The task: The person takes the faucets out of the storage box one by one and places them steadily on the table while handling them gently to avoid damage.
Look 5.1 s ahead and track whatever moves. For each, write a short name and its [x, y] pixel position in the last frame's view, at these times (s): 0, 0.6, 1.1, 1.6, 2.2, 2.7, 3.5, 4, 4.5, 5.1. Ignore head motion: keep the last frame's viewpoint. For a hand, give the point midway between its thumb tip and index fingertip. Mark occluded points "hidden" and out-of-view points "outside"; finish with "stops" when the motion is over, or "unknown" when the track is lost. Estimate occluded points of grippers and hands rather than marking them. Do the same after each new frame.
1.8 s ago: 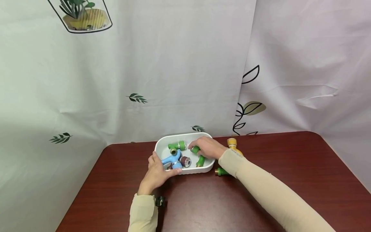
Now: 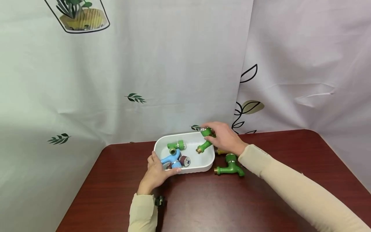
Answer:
green faucet: [206, 140] [221, 138] [238, 137] [250, 142] [254, 145] [255, 147] stops
right hand: [200, 133] [218, 130] [236, 130] [248, 134] [254, 137] [255, 139] [254, 142] [254, 140] [255, 136] [246, 134]

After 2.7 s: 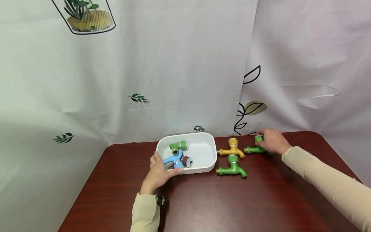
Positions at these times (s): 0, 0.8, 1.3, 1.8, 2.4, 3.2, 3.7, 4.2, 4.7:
right hand: [257, 140] [256, 143] [257, 141] [257, 137] [248, 135] [227, 135] [209, 134] [197, 135] [189, 138]

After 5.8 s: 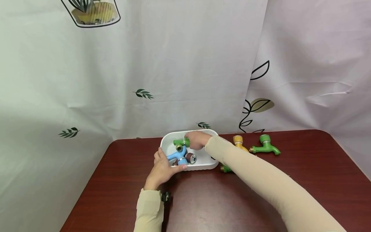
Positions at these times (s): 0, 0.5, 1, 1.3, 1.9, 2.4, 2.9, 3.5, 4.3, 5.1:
green faucet: [181, 143] [182, 144] [185, 145] [185, 146] [187, 144] [187, 142] [190, 140] [197, 139] [212, 140] [235, 142]
right hand: [186, 144] [185, 147] [190, 151] [191, 152] [192, 150] [190, 145] [193, 143] [200, 142] [217, 142] [240, 145]

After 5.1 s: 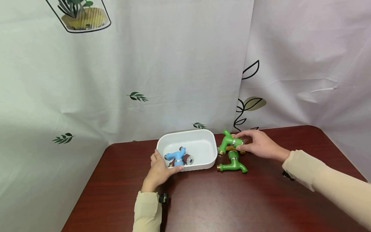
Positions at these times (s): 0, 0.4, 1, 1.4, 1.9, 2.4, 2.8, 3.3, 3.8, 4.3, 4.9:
green faucet: [229, 141] [239, 144] [252, 152] [257, 161] [265, 164] [265, 161] stops
right hand: [234, 144] [245, 148] [259, 157] [264, 165] [271, 169] [271, 167] [269, 169] [271, 170] [271, 164] [266, 154] [239, 151]

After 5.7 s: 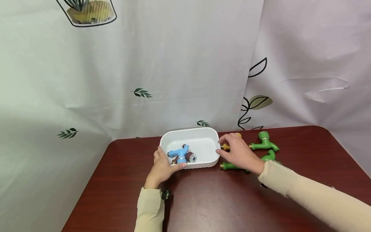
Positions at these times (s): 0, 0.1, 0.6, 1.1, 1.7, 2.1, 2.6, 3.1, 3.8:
right hand: [217, 149] [214, 149] [199, 153] [190, 150] [181, 149] [181, 151] [181, 151] [183, 153] [187, 156]

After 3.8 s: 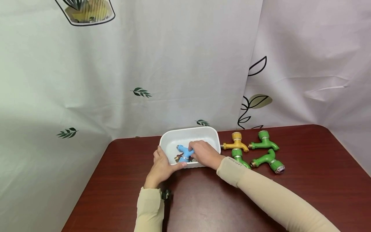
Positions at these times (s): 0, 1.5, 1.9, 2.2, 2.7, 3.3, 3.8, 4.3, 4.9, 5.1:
blue faucet: [186, 153] [190, 150] [191, 150] [193, 149] [196, 147] [207, 145] [214, 142] [223, 141] [236, 140] [243, 139]
right hand: [187, 155] [192, 153] [193, 152] [195, 151] [199, 149] [210, 148] [217, 146] [228, 145] [242, 143] [248, 144]

